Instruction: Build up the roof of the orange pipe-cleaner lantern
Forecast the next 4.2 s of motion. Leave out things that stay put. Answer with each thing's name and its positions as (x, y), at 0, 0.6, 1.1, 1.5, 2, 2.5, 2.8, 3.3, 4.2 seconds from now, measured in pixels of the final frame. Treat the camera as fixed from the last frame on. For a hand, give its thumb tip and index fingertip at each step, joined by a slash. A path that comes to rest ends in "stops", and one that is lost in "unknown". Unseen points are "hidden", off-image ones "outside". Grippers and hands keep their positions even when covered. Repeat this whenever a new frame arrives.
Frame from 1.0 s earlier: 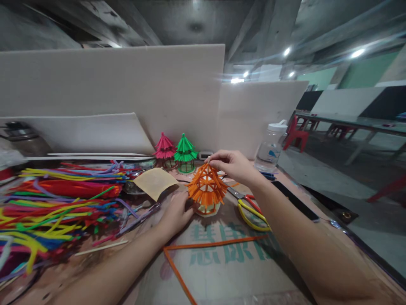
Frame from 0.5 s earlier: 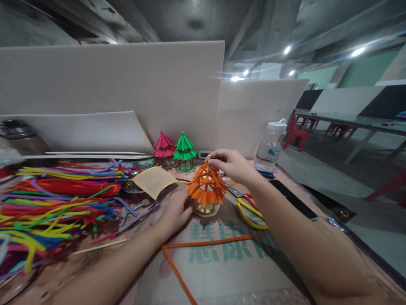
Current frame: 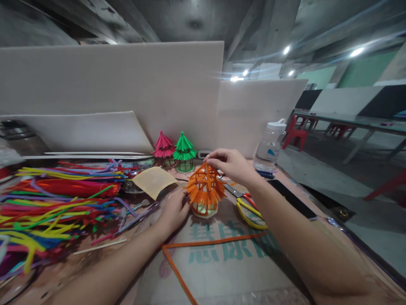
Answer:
left hand: (190, 201)/(194, 197) (202, 207)/(196, 203) (200, 206)/(199, 197) (200, 206)/(199, 197) (200, 206)/(198, 199) (198, 207)/(197, 190) (197, 204)/(198, 197) (197, 205)/(198, 197) (192, 204)/(193, 199)
right hand: (207, 161)/(204, 163) (208, 163)/(204, 165) (208, 161)/(204, 162) (207, 162)/(204, 164) (206, 163)/(204, 166) (208, 161)/(205, 164) (207, 162)/(203, 163) (206, 162)/(204, 165) (219, 148)/(218, 150)

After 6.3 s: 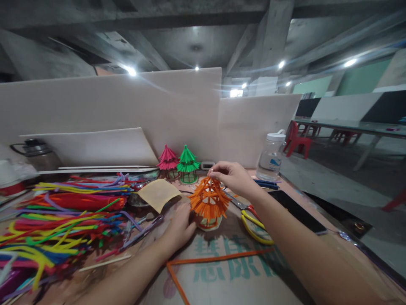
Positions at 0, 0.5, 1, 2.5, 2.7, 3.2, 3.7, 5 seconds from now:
long orange pipe cleaner: (180, 291) (180, 291) (180, 291) (246, 257) (246, 253) (233, 254) (212, 230) hidden
blue hot glue gun: (228, 177) (228, 177) (228, 177) (228, 177) (228, 177) (228, 177) (228, 177) (239, 171)
right hand: (210, 173)/(209, 177) (210, 173)/(209, 177) (217, 164)/(217, 171) (227, 230)/(229, 243) (225, 224)/(226, 236) (214, 210)/(220, 225) (220, 206)/(227, 221) (233, 177)/(234, 179)

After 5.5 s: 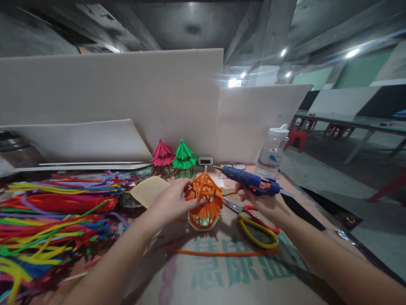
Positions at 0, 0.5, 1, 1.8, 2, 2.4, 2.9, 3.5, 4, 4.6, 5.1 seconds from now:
blue hot glue gun: (249, 180) (260, 185) (244, 191) (242, 191) (242, 191) (242, 191) (242, 191) (242, 190) (241, 192) stops
left hand: (204, 199)/(195, 191) (204, 199)/(192, 194) (206, 199)/(196, 190) (205, 200)/(197, 190) (205, 201)/(196, 191) (205, 200)/(197, 192) (205, 200)/(197, 191) (205, 200)/(195, 192) (199, 197)/(191, 188) stops
right hand: (239, 188)/(238, 190) (240, 191)/(241, 189) (230, 200)/(237, 198) (230, 201)/(234, 196) (229, 201)/(234, 197) (229, 200)/(234, 195) (229, 200)/(235, 197) (230, 200)/(235, 197) (234, 203)/(236, 196) (231, 204)/(235, 199) (230, 205)/(236, 200)

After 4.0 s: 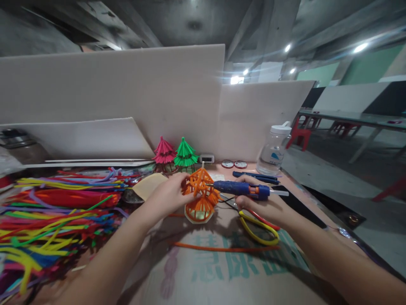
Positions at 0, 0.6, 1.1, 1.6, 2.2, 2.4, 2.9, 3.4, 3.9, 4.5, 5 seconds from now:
blue hot glue gun: (240, 189) (239, 192) (237, 193) (237, 193) (238, 193) (238, 194) (237, 193) (237, 193) (237, 194) (245, 176) (224, 172)
left hand: (199, 193)/(191, 185) (196, 191)/(190, 184) (198, 192)/(191, 185) (199, 193)/(190, 185) (199, 192)/(190, 185) (197, 193)/(190, 186) (198, 192)/(190, 184) (198, 193)/(190, 184) (198, 193)/(190, 183) (199, 197)/(195, 185) (183, 186)/(186, 180)
right hand: (234, 199)/(236, 193) (231, 200)/(235, 196) (230, 201)/(236, 196) (229, 203)/(234, 196) (228, 202)/(235, 195) (229, 202)/(234, 196) (228, 202)/(234, 197) (227, 202)/(235, 197) (227, 203)/(235, 198) (240, 182)/(242, 192) (221, 174)/(222, 172)

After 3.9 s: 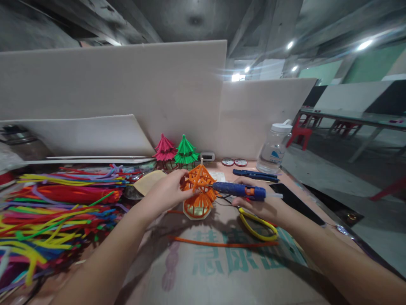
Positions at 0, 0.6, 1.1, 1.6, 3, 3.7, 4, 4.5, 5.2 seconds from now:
orange pipe-cleaner lantern: (199, 192) (201, 195) (203, 199) (203, 199) (204, 198) (204, 201) stops
long orange pipe cleaner: hidden hidden hidden (142, 243) (237, 227) (233, 243) stops
blue hot glue gun: (238, 190) (246, 172) (224, 170) (228, 171) stops
left hand: (199, 189)/(191, 180) (199, 193)/(196, 182) (184, 183)/(187, 177) (175, 164)/(185, 169) (203, 176)/(200, 167) (207, 180)/(210, 176) (207, 181)/(211, 178) (208, 182)/(211, 179) (209, 183)/(211, 181)
right hand: (227, 200)/(235, 195) (240, 180)/(242, 189) (221, 172)/(222, 170) (246, 170)/(245, 164) (226, 178)/(225, 176) (215, 196)/(220, 206) (214, 196)/(218, 205) stops

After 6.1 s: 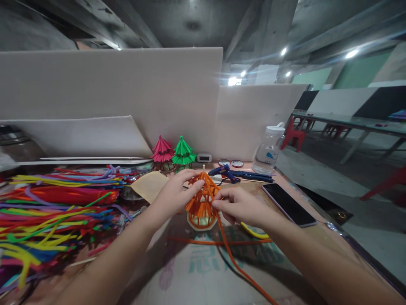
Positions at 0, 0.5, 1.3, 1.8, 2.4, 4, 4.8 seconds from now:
left hand: (203, 181)/(204, 177) (205, 181)/(206, 178) (204, 181)/(205, 174) (207, 178)/(208, 178) (207, 177)/(207, 176) (206, 178)/(207, 177) (181, 206)/(182, 179)
right hand: (211, 205)/(216, 213) (209, 203)/(219, 213) (214, 201)/(219, 212) (218, 192)/(221, 202) (210, 204)/(214, 213) (208, 206)/(214, 215) (247, 208)/(242, 202)

